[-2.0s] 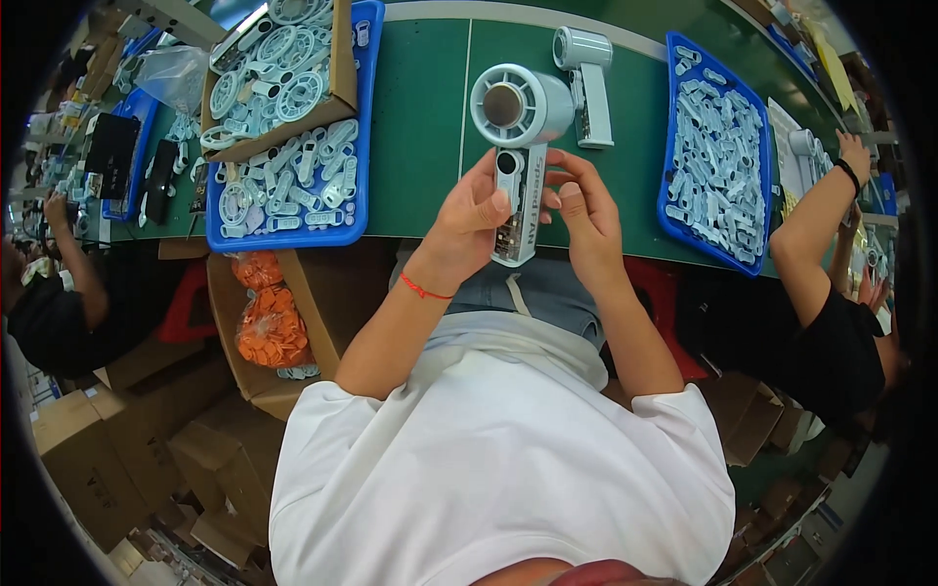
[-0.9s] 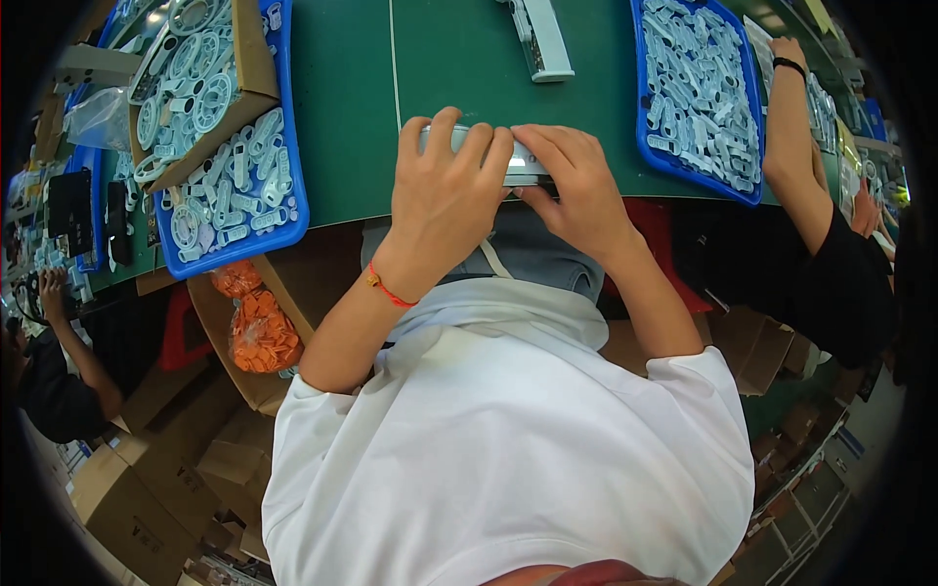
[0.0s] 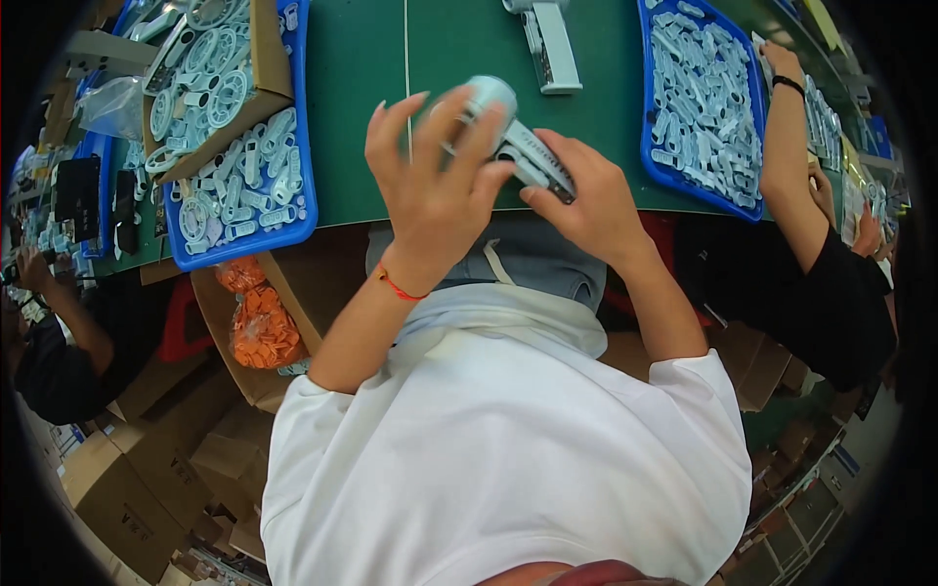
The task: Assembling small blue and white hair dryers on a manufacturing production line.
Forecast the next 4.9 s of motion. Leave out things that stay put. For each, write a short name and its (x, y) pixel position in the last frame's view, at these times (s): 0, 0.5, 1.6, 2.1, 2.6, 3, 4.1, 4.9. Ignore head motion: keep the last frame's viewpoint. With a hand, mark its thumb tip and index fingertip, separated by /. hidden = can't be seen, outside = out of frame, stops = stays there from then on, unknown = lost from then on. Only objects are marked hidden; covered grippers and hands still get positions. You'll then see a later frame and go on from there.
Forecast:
pale blue hair dryer body: (501, 135) (501, 129) (506, 111) (503, 115) (458, 114) (493, 113) (521, 128) (509, 104)
small handle cover plate with round window: (522, 166) hidden (516, 150) (514, 154) (452, 146) (488, 153) hidden (468, 142)
left hand: (512, 174)/(509, 126) (513, 184)/(516, 142) (514, 211)/(470, 108) (503, 206)/(462, 104) (462, 182)/(491, 130) (498, 178)/(480, 114) (496, 170)/(469, 128) (485, 157)/(461, 116)
right hand: (536, 199)/(531, 136) (508, 200)/(542, 118) (512, 169)/(510, 108) (532, 155)/(512, 113) (504, 152)/(503, 97) (536, 130)/(491, 107) (510, 163)/(512, 122) (509, 141)/(496, 110)

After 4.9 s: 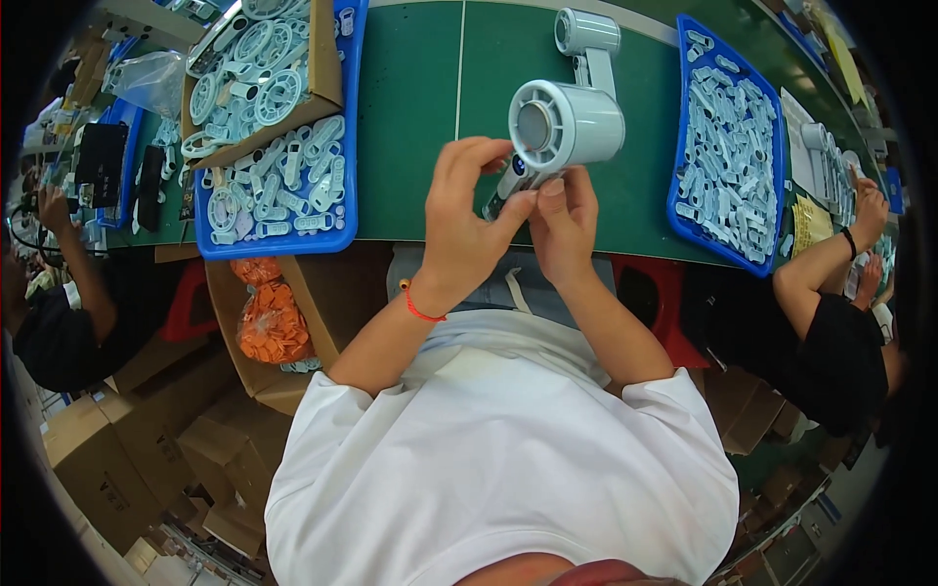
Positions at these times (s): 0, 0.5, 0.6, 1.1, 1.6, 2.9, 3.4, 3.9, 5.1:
pale blue hair dryer body: (554, 146) (557, 145) (556, 143) (540, 142) (538, 150) (494, 137) (512, 135) (527, 125) (524, 135)
small handle cover plate with round window: (511, 177) (525, 179) (528, 180) (542, 182) (539, 194) (517, 172) (508, 157) (515, 160) (539, 172)
left hand: (525, 193)/(509, 152) (529, 196)/(508, 167) (527, 193)/(503, 166) (550, 240)/(511, 137) (532, 222)/(501, 139) (524, 213)/(489, 148) (522, 203)/(519, 148) (530, 191)/(511, 150) (502, 158)/(489, 162)
right hand: (551, 182)/(540, 149) (546, 186)/(541, 150) (551, 179)/(545, 142) (542, 183)/(527, 134) (548, 188)/(533, 147) (529, 189)/(525, 133) (556, 159)/(551, 125) (559, 167)/(553, 111) (544, 185)/(550, 129)

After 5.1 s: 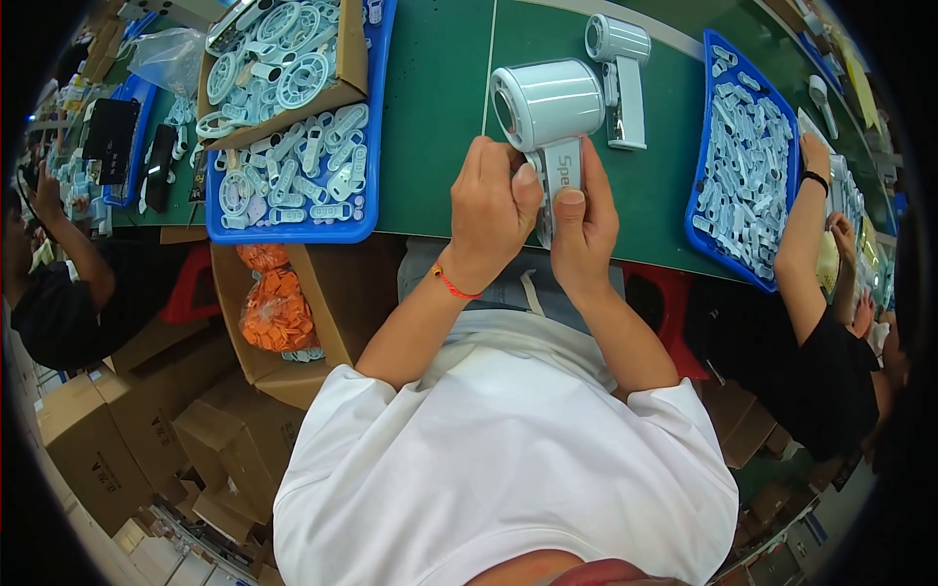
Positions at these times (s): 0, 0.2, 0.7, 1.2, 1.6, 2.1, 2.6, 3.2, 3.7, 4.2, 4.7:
pale blue hair dryer body: (554, 139) (572, 146) (530, 130) (544, 134) (545, 140) (548, 144) (482, 98) (521, 124) (531, 126) (565, 119) (563, 136)
small handle cover plate with round window: (565, 177) (568, 180) (531, 174) (547, 176) (559, 177) (533, 153) (509, 132) (544, 161) (550, 169) (552, 150) (532, 159)
left hand: (531, 161)/(517, 163) (504, 149)/(494, 130) (544, 204)/(488, 113) (536, 205)/(502, 118) (548, 218)/(512, 125) (555, 220)/(516, 127) (514, 174)/(460, 104) (544, 211)/(513, 127) (558, 209)/(521, 128) (584, 185)/(516, 102) (535, 145)/(521, 144)
right hand: (571, 191)/(579, 135) (617, 177)/(576, 149) (547, 180)/(539, 142) (548, 172)/(546, 149) (564, 157)/(571, 168) (563, 153)/(558, 171) (575, 154)/(562, 180) (546, 151)/(531, 140) (568, 131)/(556, 160) (614, 142)/(580, 103) (574, 164)/(592, 119)

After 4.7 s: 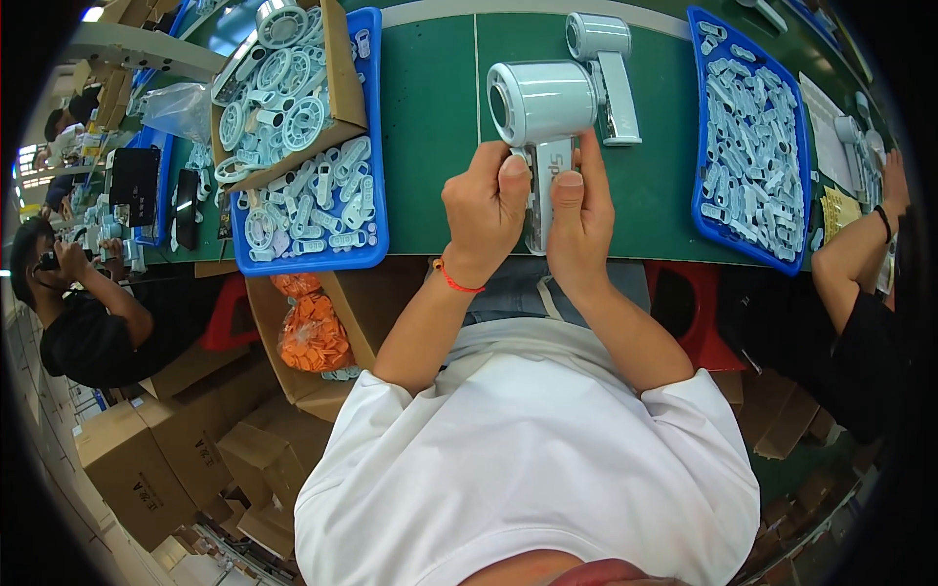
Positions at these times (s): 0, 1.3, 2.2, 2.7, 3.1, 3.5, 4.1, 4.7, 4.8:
pale blue hair dryer body: (550, 142) (508, 153) (461, 158) (503, 157) (526, 156) (526, 153) (559, 165) (559, 157) (495, 183)
small handle cover plate with round window: hidden hidden (604, 191) (564, 184) (564, 189) (557, 189) hidden hidden hidden
left hand: (520, 156)/(512, 155) (524, 195)/(519, 155) (513, 179)/(502, 148) (560, 218)/(522, 141) (582, 221)/(518, 141) (570, 215)/(520, 143) (568, 227)/(515, 135) (537, 263)/(549, 260) (553, 294)/(563, 299)
right hand: (563, 169)/(580, 119) (723, 132)/(727, 116) (624, 187)/(626, 162) (567, 189)/(561, 158) (571, 188)/(571, 162) (560, 185)/(574, 170) (544, 189)/(544, 139) (546, 174)/(545, 140) (545, 204)/(533, 144)

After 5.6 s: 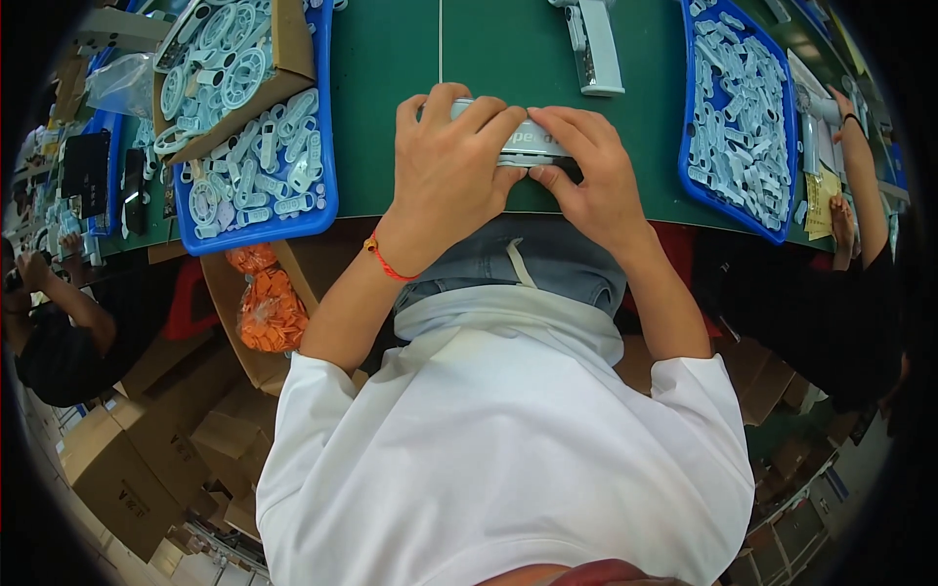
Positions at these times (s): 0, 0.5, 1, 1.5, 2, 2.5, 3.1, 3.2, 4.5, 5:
pale blue hair dryer body: (506, 135) (519, 66) outside outside outside stops
pale blue hair dryer body: outside outside outside outside hidden (467, 75) (408, 112) (373, 120) (506, 87) (521, 88)
small handle cover plate with round window: hidden (542, 113) outside outside outside hidden hidden hidden hidden hidden
small handle cover plate with round window: hidden hidden hidden hidden hidden hidden (559, 156) (557, 140) (545, 142) (542, 138)
left hand: (513, 167)/(520, 117) (490, 122)/(445, 71) (507, 45)/outside outside (524, 39)/(503, 3) (502, 126)/(478, 97) (475, 126)/(459, 97) (450, 129)/(439, 102) (558, 173)/(490, 86) (542, 163)/(499, 100)
right hand: (542, 169)/(533, 114) (554, 152)/(554, 96) (587, 159)/(569, 114) outside outside (719, 81)/(716, 68) (556, 153)/(529, 137) (570, 140)/(560, 107) (546, 146)/(554, 119) (539, 130)/(555, 126)

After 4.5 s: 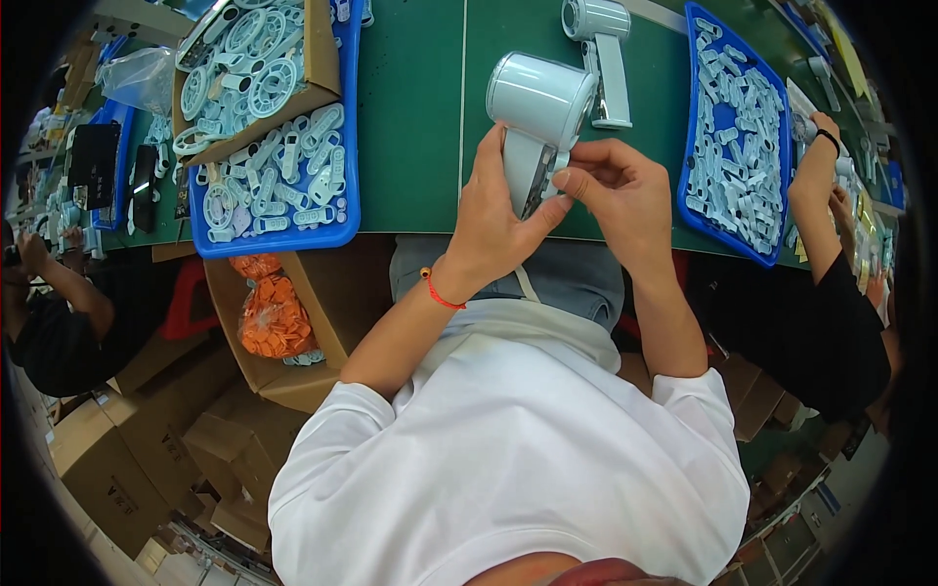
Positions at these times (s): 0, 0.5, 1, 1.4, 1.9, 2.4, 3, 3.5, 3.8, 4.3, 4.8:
pale blue hair dryer body: (533, 129) (543, 128) (604, 146) (616, 173) (527, 177) (533, 183) (565, 129) outside outside outside hidden
pale blue hair dryer body: (798, 24) (798, 24) (798, 24) (798, 24) (798, 24) (798, 24) (798, 24) (798, 24) (798, 24) outside (495, 116)
small handle cover plate with round window: (557, 173) (554, 169) hidden hidden hidden hidden (581, 166) outside hidden hidden hidden
left hand: (567, 202)/(509, 118) (552, 192)/(516, 131) (566, 211)/(505, 98) (521, 194)/(526, 183) (530, 211)/(535, 157) (531, 207)/(536, 165) (467, 160)/(455, 142) (481, 189)/(486, 177) (490, 196)/(493, 182) (477, 152)/(449, 102) (503, 144)/(499, 118)
right hand: (558, 178)/(565, 152) (552, 162)/(566, 158) (555, 165)/(560, 111) (562, 171)/(575, 153) (557, 207)/(546, 147) (561, 206)/(551, 158) (576, 187)/(568, 141) outside outside (455, 22)/outside (730, 148)/(720, 128)

